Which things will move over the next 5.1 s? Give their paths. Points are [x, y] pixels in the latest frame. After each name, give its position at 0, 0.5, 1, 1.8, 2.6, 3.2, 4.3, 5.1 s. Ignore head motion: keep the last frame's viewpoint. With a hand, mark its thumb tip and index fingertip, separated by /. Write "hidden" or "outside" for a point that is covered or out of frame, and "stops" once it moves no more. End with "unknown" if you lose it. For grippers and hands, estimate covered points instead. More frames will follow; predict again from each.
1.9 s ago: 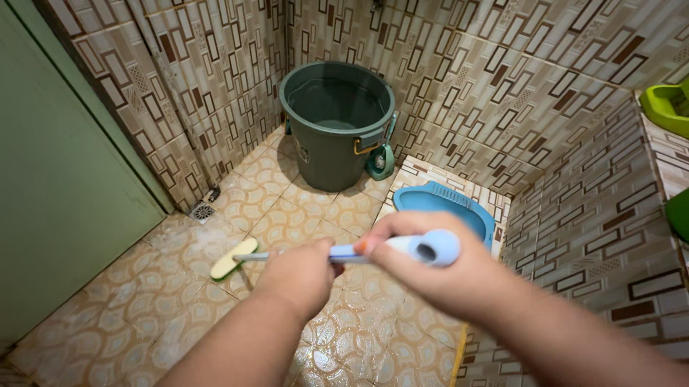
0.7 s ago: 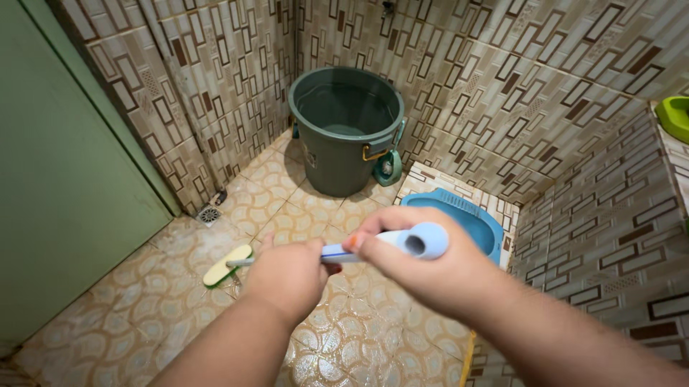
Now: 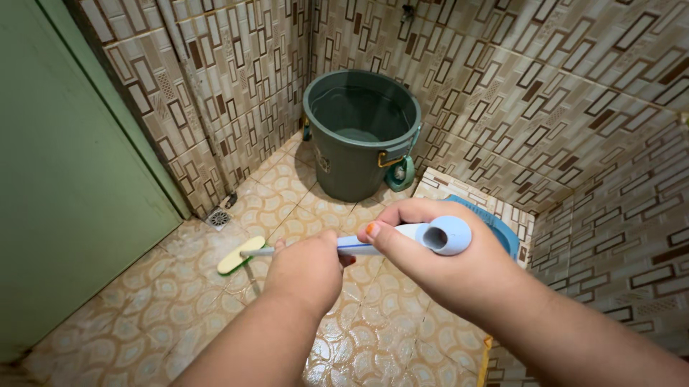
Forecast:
long-handled floor scrub brush: [347, 245] [338, 239] [386, 269] [457, 287] [486, 289] [492, 292] [475, 315] [533, 307]
left hand: [338, 254]/[337, 259] [339, 253]/[331, 244] [379, 277]/[371, 257] [434, 296]/[416, 294] [452, 297]/[442, 301] [453, 298]/[448, 303] [450, 315]/[440, 317] [498, 312]/[476, 310]
right hand: [378, 240]/[378, 252] [375, 230]/[372, 238] [439, 288]/[432, 292] [561, 254]/[544, 234] [611, 247]/[590, 232] [617, 249]/[597, 233] [583, 304]/[559, 299] [685, 270]/[651, 261]

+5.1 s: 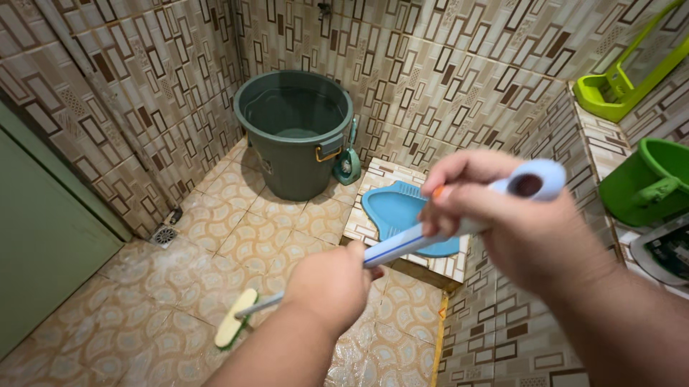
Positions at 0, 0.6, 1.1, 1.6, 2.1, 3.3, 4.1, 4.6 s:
long-handled floor scrub brush: [377, 255] [369, 256] [341, 258] [357, 237] [348, 217] [289, 203] [302, 214] [327, 205]
left hand: [371, 269]/[356, 271] [358, 268]/[358, 275] [334, 268]/[334, 274] [343, 245]/[345, 259] [341, 236]/[338, 238] [299, 228]/[284, 225] [304, 233]/[300, 234] [330, 224]/[319, 227]
right hand: [445, 195]/[428, 193] [428, 207]/[415, 209] [387, 231]/[376, 234] [406, 203]/[394, 201] [401, 166]/[389, 165] [323, 137]/[315, 142] [352, 157]/[342, 158] [381, 131]/[373, 135]

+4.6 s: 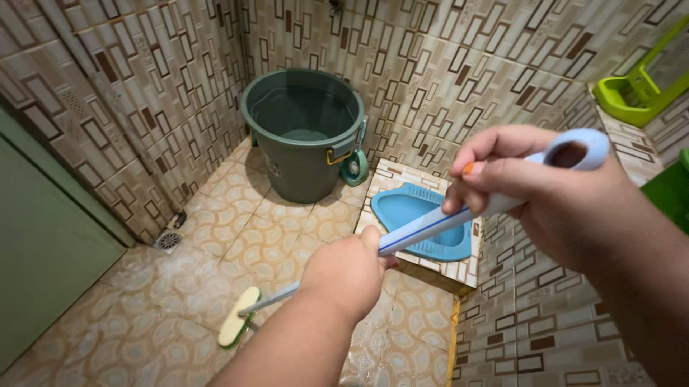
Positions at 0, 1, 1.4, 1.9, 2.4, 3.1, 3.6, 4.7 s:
long-handled floor scrub brush: [391, 243] [352, 254] [440, 241] [425, 271] [340, 319] [321, 299] [332, 292] [414, 246]
left hand: [384, 257]/[370, 258] [341, 264]/[344, 270] [424, 259]/[414, 261] [410, 280]/[404, 282] [328, 318]/[326, 317] [316, 303]/[312, 302] [317, 298]/[321, 307] [400, 257]/[398, 257]
right hand: [475, 172]/[460, 174] [411, 234]/[400, 236] [543, 178]/[525, 181] [522, 233]/[500, 233] [389, 307]/[375, 307] [366, 278]/[355, 281] [391, 274]/[380, 272] [512, 176]/[497, 169]

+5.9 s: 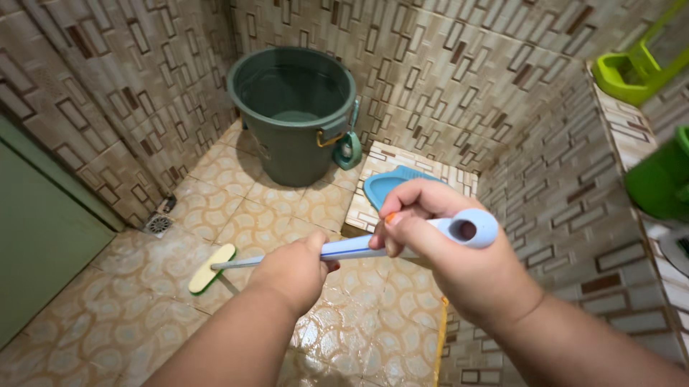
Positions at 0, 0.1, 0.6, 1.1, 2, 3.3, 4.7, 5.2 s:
long-handled floor scrub brush: [334, 249] [347, 256] [350, 292] [308, 263] [290, 244] [339, 251] [420, 285] [390, 283]
left hand: [326, 262]/[330, 260] [339, 267]/[340, 265] [344, 297]/[334, 291] [304, 271]/[305, 275] [292, 255]/[296, 259] [336, 257]/[333, 258] [385, 291]/[390, 292] [358, 287]/[362, 288]
right hand: [398, 219]/[387, 218] [425, 221]/[415, 217] [396, 288]/[385, 283] [353, 239]/[343, 228] [325, 209]/[317, 202] [389, 224]/[379, 223] [506, 259]/[491, 256] [463, 262]/[453, 257]

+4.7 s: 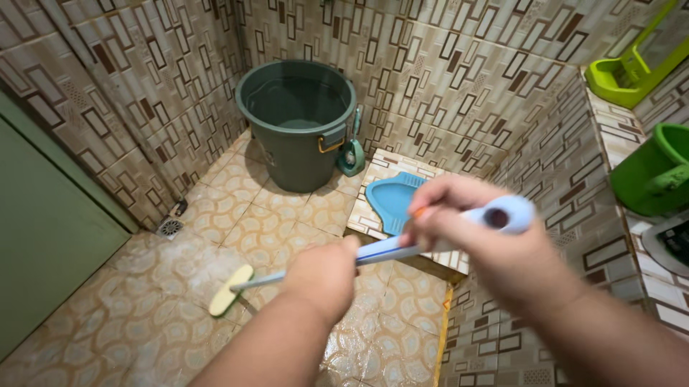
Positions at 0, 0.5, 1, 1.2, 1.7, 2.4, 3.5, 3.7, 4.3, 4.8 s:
long-handled floor scrub brush: [367, 254] [340, 253] [351, 229] [305, 240] [292, 219] [304, 212] [273, 215] [290, 198] [279, 225] [301, 232]
left hand: [345, 265]/[350, 267] [321, 263]/[326, 264] [349, 245]/[340, 243] [303, 253]/[303, 253] [302, 237]/[293, 228] [306, 233]/[305, 224] [286, 229]/[284, 212] [305, 220]/[303, 212] [295, 238]/[286, 225] [317, 244]/[304, 236]
right hand: [426, 219]/[415, 218] [388, 222]/[381, 219] [403, 161]/[392, 155] [344, 200]/[336, 196] [327, 151]/[317, 148] [334, 145]/[330, 147] [298, 186]/[295, 187] [312, 137]/[307, 139] [299, 196]/[296, 197] [344, 181]/[336, 180]

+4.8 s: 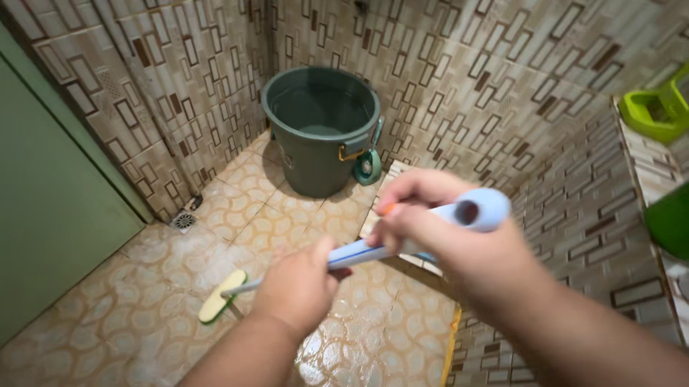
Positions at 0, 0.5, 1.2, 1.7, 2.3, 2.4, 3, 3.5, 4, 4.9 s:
long-handled floor scrub brush: [340, 257] [375, 263] [392, 260] [413, 284] [432, 332] [464, 320] [460, 282] [373, 260] [340, 226] [341, 203]
left hand: [348, 267]/[335, 257] [368, 272]/[362, 261] [372, 273]/[378, 264] [388, 296]/[398, 291] [410, 331]/[408, 320] [434, 324]/[438, 318] [431, 291]/[436, 286] [358, 271]/[360, 265] [335, 239]/[329, 230] [339, 226]/[325, 225]
right hand: [399, 217]/[390, 214] [443, 211]/[431, 212] [477, 211]/[468, 210] [503, 265]/[490, 273] [512, 351]/[496, 343] [569, 320]/[547, 323] [561, 268]/[542, 267] [420, 247]/[412, 248] [372, 211]/[369, 212] [386, 157]/[380, 160]

